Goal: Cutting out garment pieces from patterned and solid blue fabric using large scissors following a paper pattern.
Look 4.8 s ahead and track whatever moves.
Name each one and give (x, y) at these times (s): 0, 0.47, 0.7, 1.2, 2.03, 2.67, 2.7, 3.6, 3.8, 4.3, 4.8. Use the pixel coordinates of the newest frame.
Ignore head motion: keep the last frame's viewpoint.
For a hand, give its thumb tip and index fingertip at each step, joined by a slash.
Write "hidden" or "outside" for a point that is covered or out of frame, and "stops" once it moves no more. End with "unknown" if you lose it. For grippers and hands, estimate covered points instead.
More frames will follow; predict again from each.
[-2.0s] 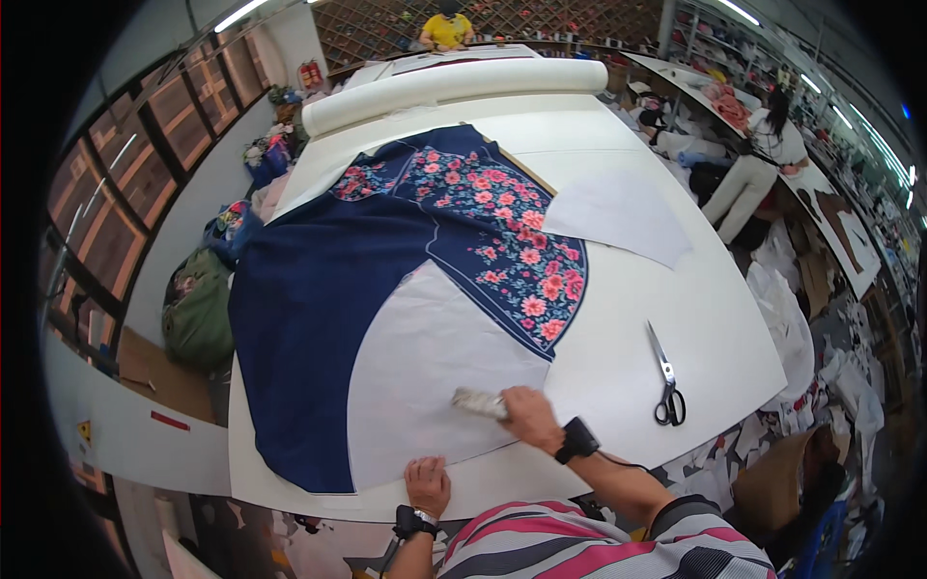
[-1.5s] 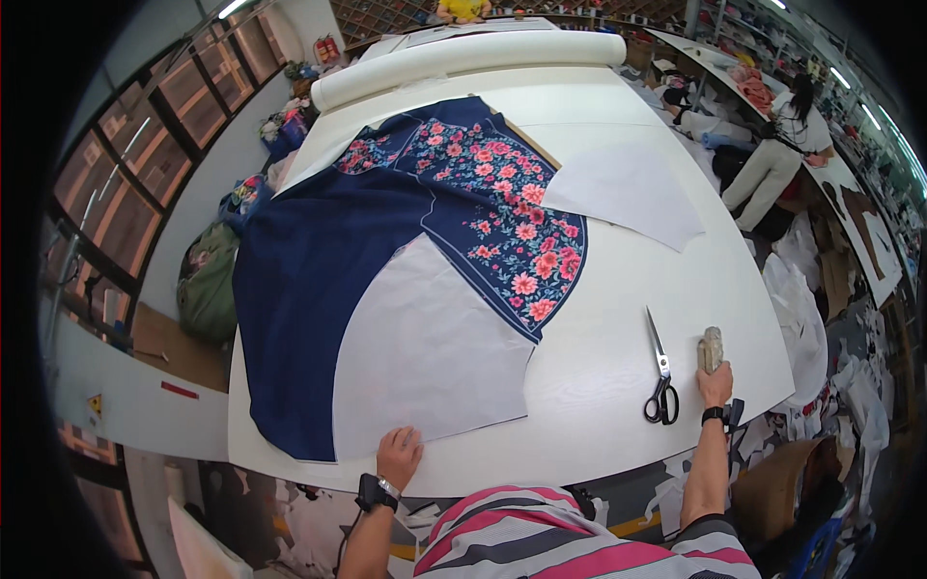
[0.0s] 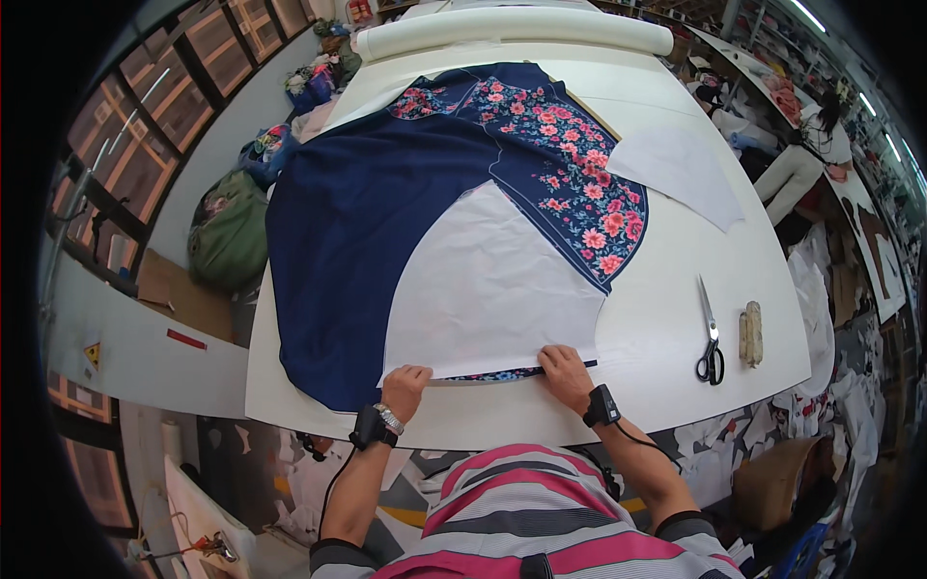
fan-shaped white paper pattern: (490, 289) (496, 341) (497, 340) (518, 312) (539, 314) (580, 277) (580, 277) (594, 275) (579, 272) (586, 261) (586, 261)
cut floral fabric piece with white reverse: (492, 375) (493, 416) (495, 386) (487, 333) (488, 346) (480, 356) (478, 357) (495, 349) (496, 350) (522, 332) (715, 313)
left hand: (421, 381)/(427, 374) (423, 421)/(427, 421) (428, 370)/(432, 373) (502, 400)/(503, 385) (476, 396)/(475, 399) (478, 431)/(476, 408) (482, 431)/(483, 408) (452, 393)/(458, 405) (455, 398)/(421, 395) (473, 381)/(475, 370) (549, 442)/(556, 431)
right hand: (542, 373)/(541, 357) (575, 420)/(567, 413) (578, 398)/(579, 394) (575, 371)/(577, 368) (595, 351)/(601, 356) (657, 306)/(665, 317) (657, 308)/(665, 319) (652, 318)/(659, 329) (639, 325)/(655, 325) (535, 373)/(518, 390) (671, 374)/(670, 352)

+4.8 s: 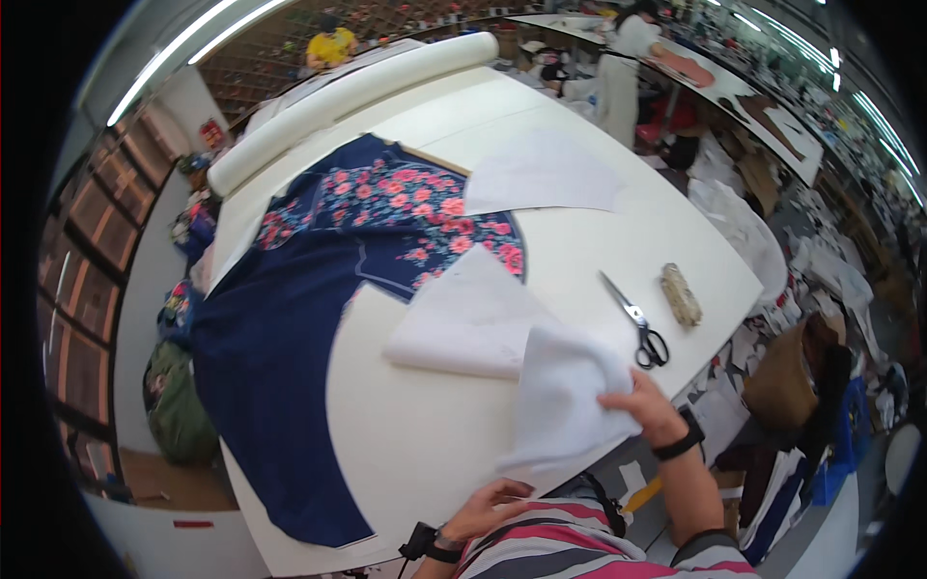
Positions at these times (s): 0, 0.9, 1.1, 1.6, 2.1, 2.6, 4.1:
fan-shaped white paper pattern: (466, 318) (466, 318) (480, 319) (547, 291) (647, 225) (603, 249) (603, 249)
cut floral fabric piece with white reverse: (568, 402) (700, 263) stops
large navy fabric with floral panels: (326, 268) (326, 268) (326, 268) (326, 268) (326, 268) (314, 280) (356, 378)
left hand: (523, 503)/(526, 488) (453, 485)/(449, 486) (422, 474)/(419, 475) (425, 465)/(423, 464) (426, 459)/(421, 459) (348, 492)/(333, 478) (336, 410)/(307, 385)
right hand: (602, 399)/(595, 375) (687, 297)/(706, 284) (556, 381)/(571, 331) (627, 296)/(611, 275) (690, 308)/(691, 286) (514, 340)/(513, 304) (449, 384)/(452, 353)

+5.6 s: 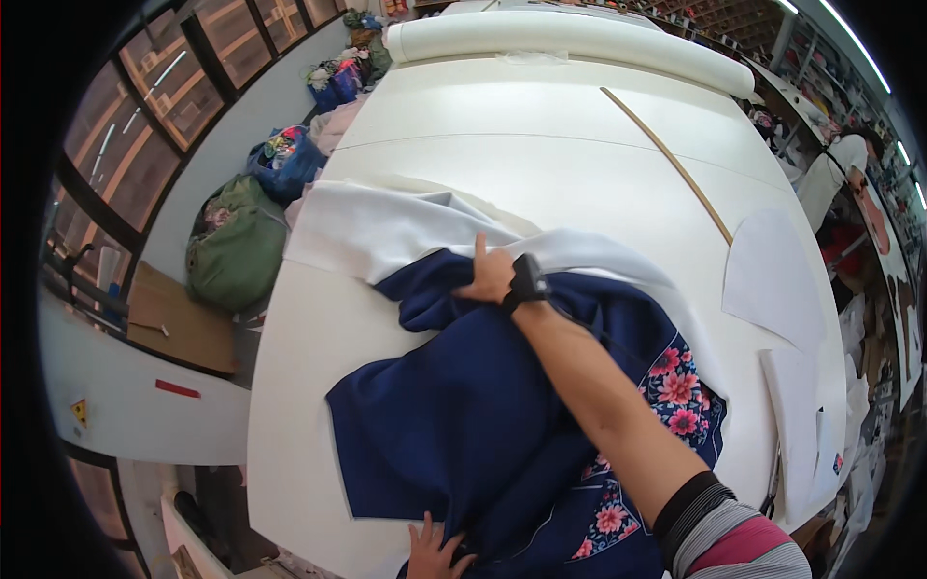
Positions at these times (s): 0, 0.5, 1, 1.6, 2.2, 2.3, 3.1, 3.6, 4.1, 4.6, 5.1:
large navy fabric with floral panels: (507, 405) (531, 350) (530, 393) (514, 379) (556, 365) (576, 365) (585, 397) (521, 394) (526, 374) (554, 406) (579, 385)
left hand: (469, 555)/(459, 534) (417, 449)/(410, 441) (484, 502)/(448, 452) (431, 455)/(415, 414) (562, 399)/(556, 356) (582, 378)/(571, 341) (536, 521)/(508, 481) (499, 561)/(466, 528) (468, 389)/(456, 356) (427, 363)/(411, 332) (458, 358)/(452, 331)
right hand: (465, 284)/(470, 243) (651, 94)/(676, 89) (665, 483)/(692, 446) (645, 475)/(666, 453) (720, 444)/(724, 453) (732, 481)/(735, 488) (716, 466)/(723, 451) (712, 412)/(730, 387) (691, 383)/(701, 355) (716, 357)/(727, 335) (754, 433)/(763, 408)

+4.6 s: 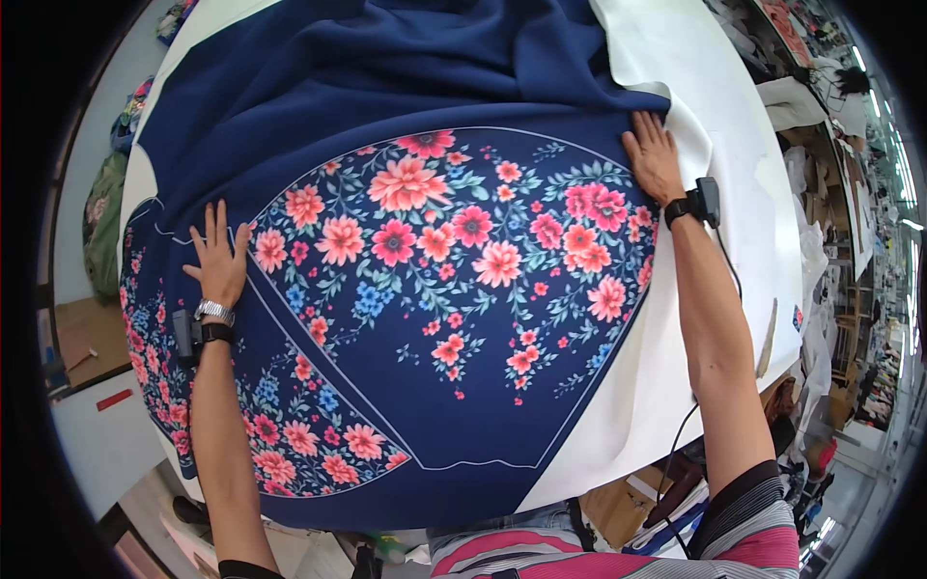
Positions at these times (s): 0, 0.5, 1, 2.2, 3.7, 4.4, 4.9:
fan-shaped white paper pattern: (753, 239) (753, 239) (753, 239) (753, 239) (749, 299) (461, 379) (462, 313)
large navy fabric with floral panels: (398, 232) (496, 58) (557, 56) outside stops
left hand: (240, 233)/(218, 207) (255, 211)/(241, 182) (352, 90)/(343, 64) (371, 237)/(362, 184) (488, 487)/(502, 457) (364, 455)/(375, 406) (376, 366)/(356, 351)
right hand: (619, 137)/(630, 112) (696, 239)/(703, 206) (669, 245)/(694, 221) (624, 273)/(657, 236) (774, 366)/(754, 351) (659, 448)/(657, 451) (566, 431)/(566, 432)

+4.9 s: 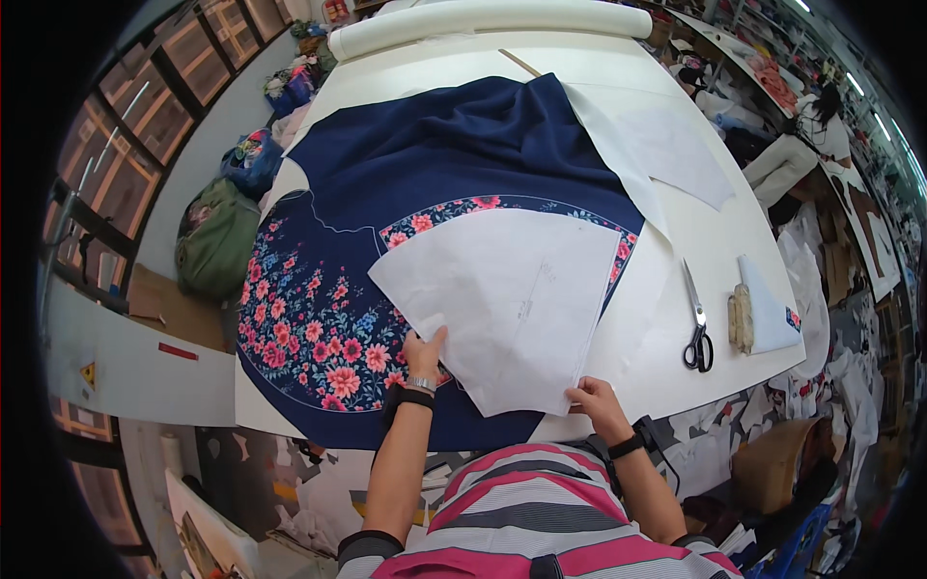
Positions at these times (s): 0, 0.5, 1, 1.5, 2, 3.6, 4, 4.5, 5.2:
left hand: (446, 328)/(434, 322) (459, 344)/(437, 336) (447, 342)/(427, 332) (453, 339)/(432, 320) (487, 375)/(482, 344) (480, 371)/(479, 344) stops
right hand: (569, 388)/(570, 393) (564, 370)/(560, 383) (576, 358)/(582, 358) (570, 357)/(578, 324) stops

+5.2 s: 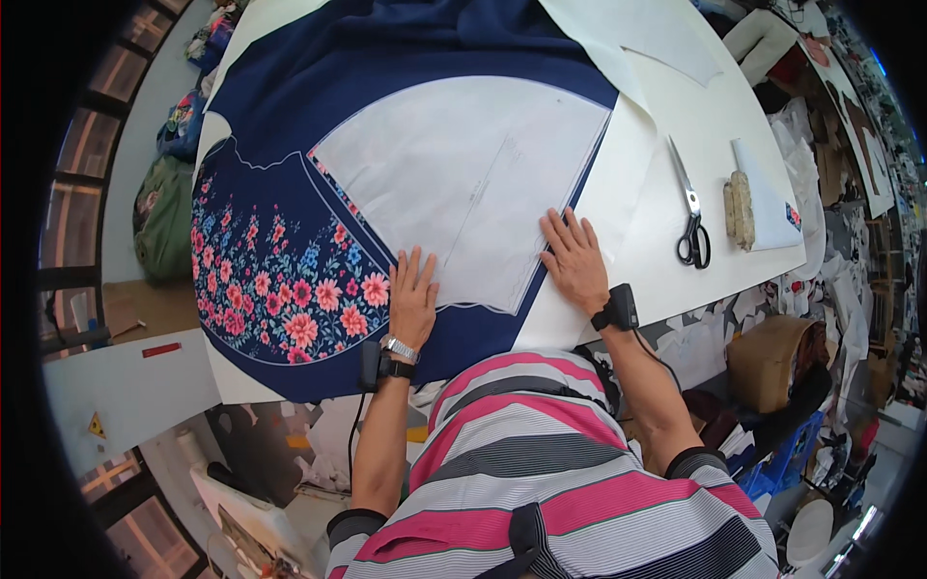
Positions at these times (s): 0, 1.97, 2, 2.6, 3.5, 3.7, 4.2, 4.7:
tape-wrapped pattern weight: (743, 208) (743, 208) (743, 208) (743, 208) (744, 195) (738, 193) (534, 147) (503, 132)
right hand: (543, 253)/(546, 218) (549, 255)/(551, 221) (550, 254)/(551, 220) (549, 247)/(550, 214) (729, 213)/(751, 214) (728, 209)/(745, 213) (557, 168)/(554, 140) (531, 146)/(525, 127)

